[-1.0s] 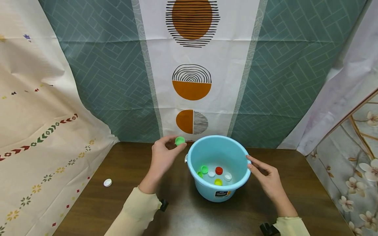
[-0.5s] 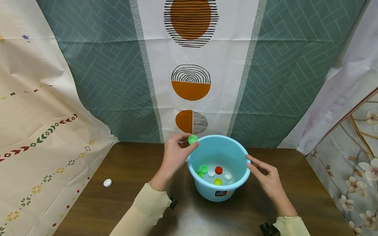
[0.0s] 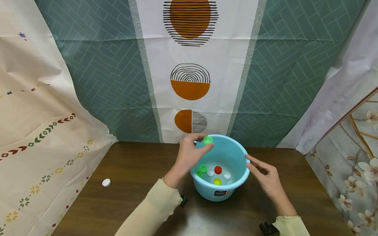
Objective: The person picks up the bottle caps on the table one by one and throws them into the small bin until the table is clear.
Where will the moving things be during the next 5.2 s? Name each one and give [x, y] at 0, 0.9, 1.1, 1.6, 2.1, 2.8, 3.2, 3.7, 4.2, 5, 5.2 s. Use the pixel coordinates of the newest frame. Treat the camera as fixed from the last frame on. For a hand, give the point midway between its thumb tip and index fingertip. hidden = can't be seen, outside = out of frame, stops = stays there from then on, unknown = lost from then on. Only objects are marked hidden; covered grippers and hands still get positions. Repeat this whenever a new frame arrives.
green bottle cap: [208, 140] [216, 168] stops
white bottle cap: [106, 182] [106, 182] [106, 182] [106, 182] [106, 182] [106, 182] [107, 182] [108, 181] [109, 180] [114, 179] [117, 177]
left hand: [208, 141] [212, 138] [213, 138] [209, 137] [187, 135] [126, 152] [111, 161] [109, 174] [111, 182] [113, 182] [116, 179]

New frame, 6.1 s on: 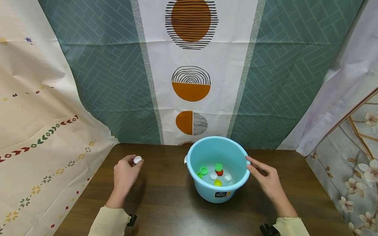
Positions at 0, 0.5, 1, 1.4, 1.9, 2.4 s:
white bottle cap: [138, 159] [152, 153] [165, 145] [179, 143] [200, 144] [213, 146]
left hand: [137, 159] [152, 153] [167, 145] [181, 143] [202, 144] [214, 147]

